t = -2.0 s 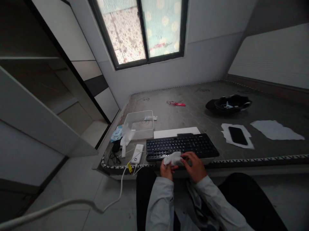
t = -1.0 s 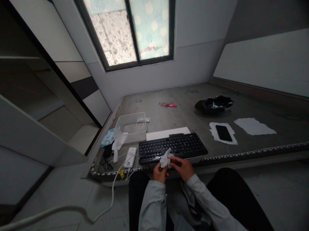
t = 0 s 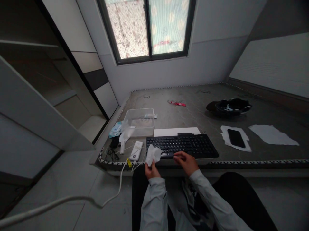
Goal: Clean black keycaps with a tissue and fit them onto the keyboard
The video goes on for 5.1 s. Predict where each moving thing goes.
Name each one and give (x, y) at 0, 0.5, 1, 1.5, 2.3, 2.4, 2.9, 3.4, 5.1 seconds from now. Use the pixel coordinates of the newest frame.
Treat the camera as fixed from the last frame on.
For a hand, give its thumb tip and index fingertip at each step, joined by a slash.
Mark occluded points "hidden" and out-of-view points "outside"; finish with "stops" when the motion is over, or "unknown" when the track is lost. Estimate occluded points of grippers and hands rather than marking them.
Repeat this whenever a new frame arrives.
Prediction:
black keycap: (174, 156) (167, 150) (166, 151) (166, 151) (166, 150) (167, 150) (166, 150) (166, 150) hidden
left hand: (152, 158)/(151, 159) (152, 158)/(150, 159) (152, 159)/(150, 159) (152, 159)/(150, 159) (152, 159)/(151, 159) (153, 158)/(151, 159) (155, 158)/(152, 159) (152, 159)/(149, 160) (150, 152)/(147, 153)
right hand: (174, 157)/(174, 157) (167, 149)/(167, 149) (167, 149)/(168, 149) (167, 150)/(168, 150) (167, 149)/(168, 149) (167, 149)/(168, 149) (167, 149)/(169, 150) (172, 155)/(168, 150) (213, 135)/(214, 135)

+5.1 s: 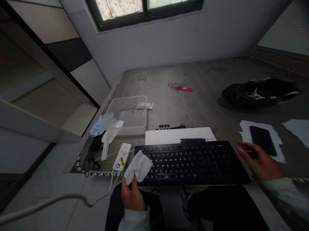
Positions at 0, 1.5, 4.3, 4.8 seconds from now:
white tissue: (138, 167) (124, 176) hidden (170, 186)
left hand: (133, 173)/(130, 171) (120, 189)/(115, 186) unknown
right hand: (238, 148)/(236, 144) (182, 115)/(181, 116) unknown

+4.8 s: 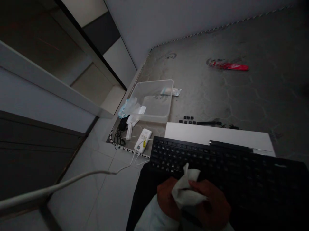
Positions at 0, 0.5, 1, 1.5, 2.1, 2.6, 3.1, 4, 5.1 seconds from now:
white tissue: (186, 188) (185, 184) (176, 185) (161, 181) (159, 183) (158, 182) (161, 180) (163, 182) outside
black keycap: hidden hidden (189, 192) (177, 212) (178, 173) (176, 166) (177, 164) (177, 165) hidden
left hand: (189, 192)/(187, 195) (185, 188)/(181, 189) (177, 194)/(178, 187) (155, 191)/(156, 180) (151, 189)/(153, 178) (150, 189)/(152, 178) (154, 185)/(155, 175) (157, 193)/(156, 179) outside
right hand: (199, 199)/(190, 185) (195, 195)/(190, 189) (184, 197)/(184, 195) (176, 221)/(180, 201) (178, 176)/(179, 170) (178, 166)/(179, 164) (178, 165)/(181, 166) (179, 165)/(181, 167) outside

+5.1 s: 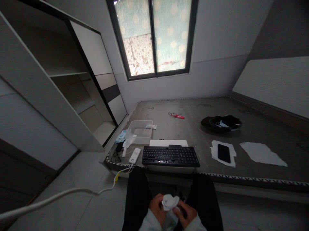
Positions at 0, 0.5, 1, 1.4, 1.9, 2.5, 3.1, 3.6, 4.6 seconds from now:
white tissue: (169, 202) (169, 186) (162, 142) (162, 144) (160, 143) stops
long black pry tool: (175, 146) (175, 146) (175, 146) (175, 146) (174, 147) (173, 133) (159, 145) (159, 146) (155, 150)
left hand: (172, 204)/(172, 202) (170, 186)/(172, 187) (161, 145)/(162, 142) (161, 147)/(163, 145) (147, 156)/(150, 151) (143, 163)/(143, 159) (147, 163)/(146, 158) (151, 162)/(149, 158) (150, 162)/(149, 158)
right hand: (174, 208)/(172, 204) (174, 189)/(175, 187) (181, 171)/(181, 175) (177, 164)/(177, 167) (173, 146)/(176, 146) (171, 134)/(172, 136) (158, 144)/(158, 147) (157, 146)/(158, 149) (157, 146)/(157, 150)

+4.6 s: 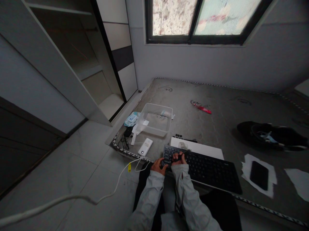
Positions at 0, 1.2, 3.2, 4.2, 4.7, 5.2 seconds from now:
long black pry tool: (178, 157) (180, 155) (168, 155) (184, 206) (198, 185) (208, 160)
left hand: (166, 165)/(164, 159) (165, 165)/(164, 158) (162, 163)/(163, 160) (158, 161)/(158, 159) (171, 171)/(173, 171) (187, 163)/(189, 159)
right hand: (183, 154)/(180, 156) (177, 153)/(177, 155) (163, 153)/(164, 157) (176, 193)/(179, 198) (191, 184)/(189, 175) (198, 160)/(198, 159)

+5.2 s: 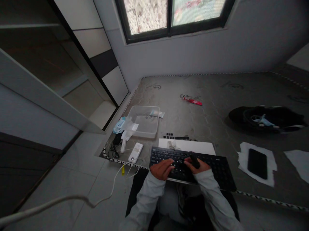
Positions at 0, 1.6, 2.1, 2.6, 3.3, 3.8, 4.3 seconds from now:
long black pry tool: (194, 160) (199, 148) stops
black keycap: hidden hidden (170, 175) (157, 178) (154, 165) stops
left hand: (171, 167)/(173, 162) (170, 125)/(168, 123) (166, 177)/(168, 179) (155, 176)/(155, 177) (151, 163)/(154, 163) stops
right hand: (184, 161)/(185, 160) (210, 161)/(208, 160) (172, 175)/(171, 174) (160, 177)/(159, 177) (157, 164)/(157, 165) stops

